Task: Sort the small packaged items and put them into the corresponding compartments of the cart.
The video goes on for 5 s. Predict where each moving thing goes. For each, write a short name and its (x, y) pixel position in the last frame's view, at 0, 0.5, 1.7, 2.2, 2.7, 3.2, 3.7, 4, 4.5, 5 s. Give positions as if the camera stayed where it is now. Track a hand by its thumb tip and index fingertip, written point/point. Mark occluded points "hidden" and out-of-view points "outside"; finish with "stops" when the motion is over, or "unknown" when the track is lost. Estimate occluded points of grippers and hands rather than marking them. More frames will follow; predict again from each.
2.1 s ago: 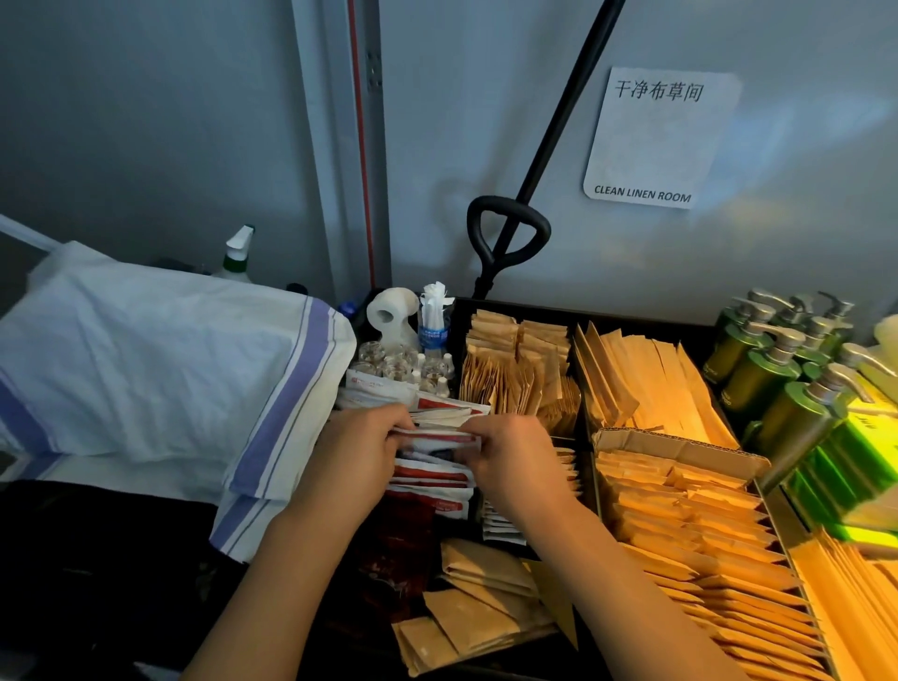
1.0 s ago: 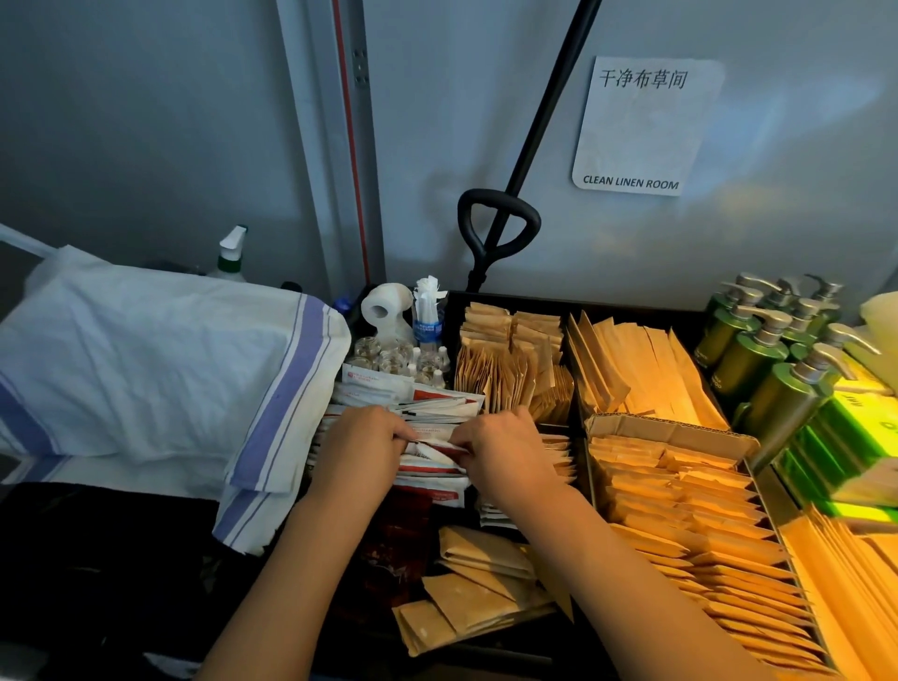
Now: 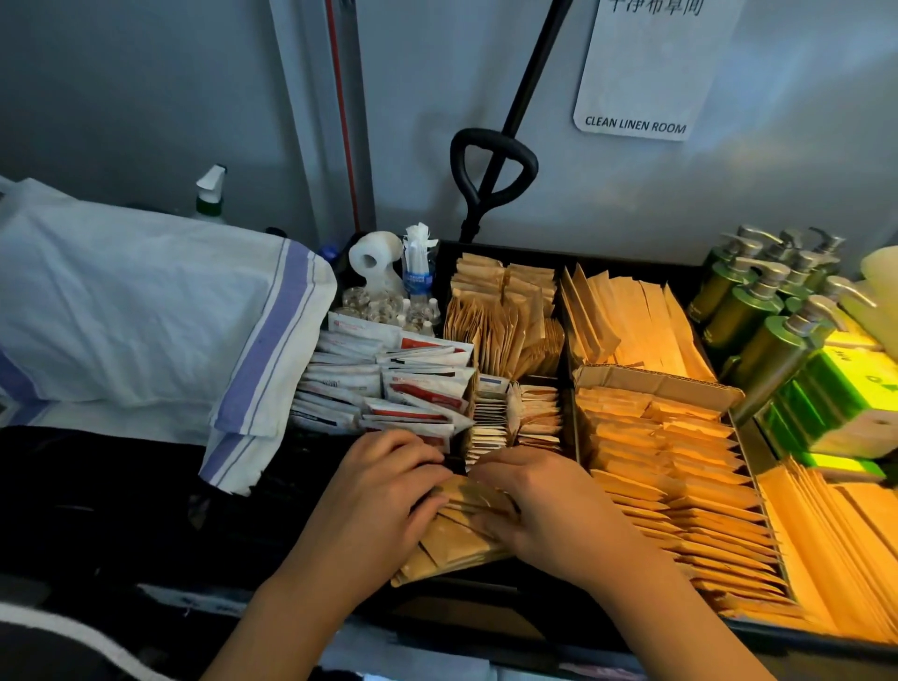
small brown paper packet: (470, 493) (468, 472) (635, 428) (634, 434) (617, 435) stops
small brown paper packet: (463, 517) (463, 517) (463, 517) (463, 517) (463, 517) (463, 517) (463, 496) (509, 463) (675, 402) (655, 416)
left hand: (448, 498)/(453, 476) (450, 476)/(462, 453) (629, 417)/(658, 391) (615, 427)/(640, 418) (607, 430)/(621, 422) (467, 489)/(480, 472) (456, 499)/(467, 471) (486, 471)/(495, 446) (644, 400)/(663, 371) (612, 409)/(643, 398)
right hand: (471, 514)/(471, 489) (495, 479)/(488, 481) (667, 432)/(654, 416) (656, 430)/(650, 403) (650, 440)/(629, 430) (493, 503)/(477, 465) (478, 496)/(471, 490) (524, 467)/(502, 443) (670, 415)/(663, 396) (657, 417)/(640, 401)

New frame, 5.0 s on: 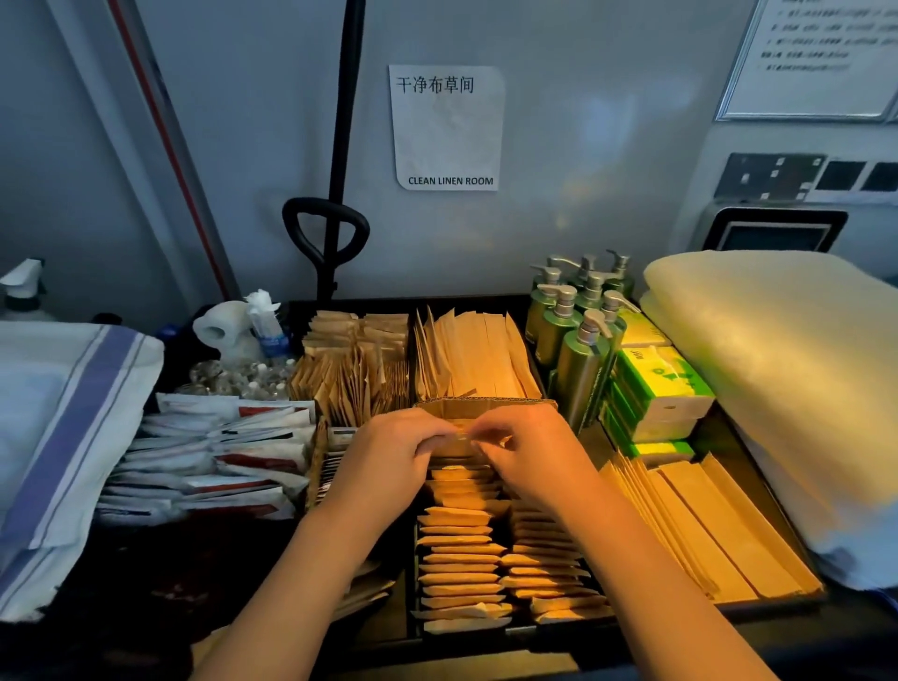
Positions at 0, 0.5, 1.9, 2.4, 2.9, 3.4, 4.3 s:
small brown paper packet: hidden hidden (320, 560) (383, 477) (503, 437) (557, 479) (531, 429)
small brown paper packet: hidden hidden (312, 580) (368, 504) (506, 460) (545, 510) (545, 510)
left hand: (436, 441)/(460, 425) (425, 453)/(439, 445) (320, 571)/(324, 529) (365, 480)/(377, 456) (481, 430)/(492, 407) (543, 481)/(562, 453) (515, 419)/(527, 410)
right hand: (474, 441)/(459, 429) (479, 458)/(461, 447) (330, 559)/(303, 549) (399, 477)/(379, 455) (519, 427)/(509, 413) (577, 476)/(566, 458) (547, 432)/(539, 417)

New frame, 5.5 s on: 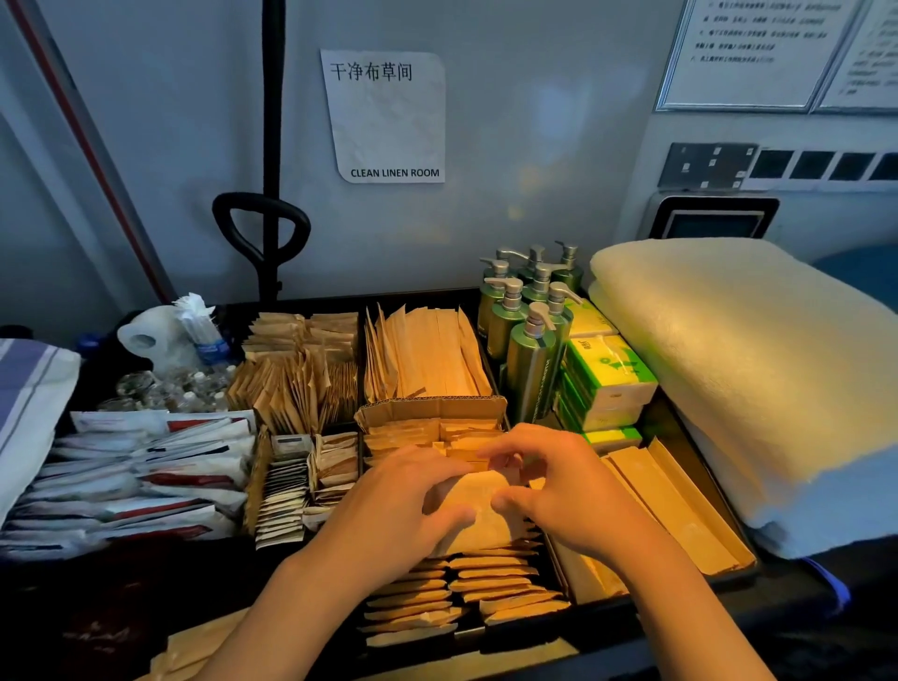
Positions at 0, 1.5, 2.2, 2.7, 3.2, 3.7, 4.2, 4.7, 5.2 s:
small brown paper packet: (480, 508) (473, 438) (462, 437) (462, 437) (462, 437) (462, 437) hidden hidden hidden
bunch of long brown paper packets: (196, 646) (196, 646) (196, 646) (196, 646) outside (116, 582) (482, 472) (657, 484) (609, 502)
left hand: (479, 505)/(482, 458) (460, 441)/(468, 429) (379, 450)/(389, 433) (232, 554)/(239, 533) (178, 631)/(190, 599) (203, 565)/(211, 522) (460, 476)/(472, 448) (594, 446)/(610, 441) (564, 464)/(580, 462)
right hand: (488, 496)/(474, 450) (502, 449)/(482, 443) (481, 453)/(459, 428) (278, 560)/(259, 531) (267, 631)/(222, 618) (253, 543)/(214, 518) (533, 490)/(513, 450) (656, 528)/(641, 490) (580, 534)/(583, 506)

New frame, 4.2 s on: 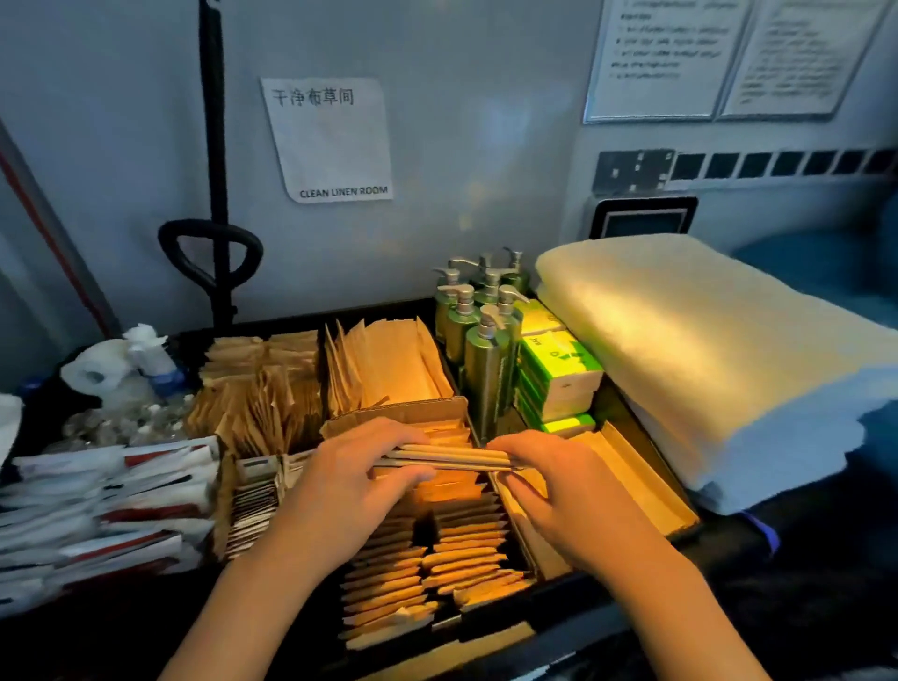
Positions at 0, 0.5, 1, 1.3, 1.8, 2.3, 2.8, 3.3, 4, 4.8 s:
bunch of long brown paper packets: (446, 459) (568, 467) (528, 494) (529, 495) (529, 493) (525, 505) (528, 517) (528, 517) (523, 501) (518, 510)
left hand: (430, 469)/(440, 443) (553, 432)/(568, 426) (529, 453)/(545, 450) (536, 462)/(550, 457) (540, 463)/(555, 465) (540, 475)/(552, 478) (534, 492)/(543, 490) (538, 487)/(552, 481) (512, 468)/(531, 456) (551, 488)/(547, 477)
right hand: (500, 478)/(479, 443) (614, 501)/(598, 468) (548, 516)/(550, 490) (553, 505)/(550, 483) (549, 499)/(552, 479) (553, 493)/(551, 499) (558, 505)/(556, 504) (556, 510)/(550, 501) (555, 516)/(554, 518) (555, 512)/(556, 507)

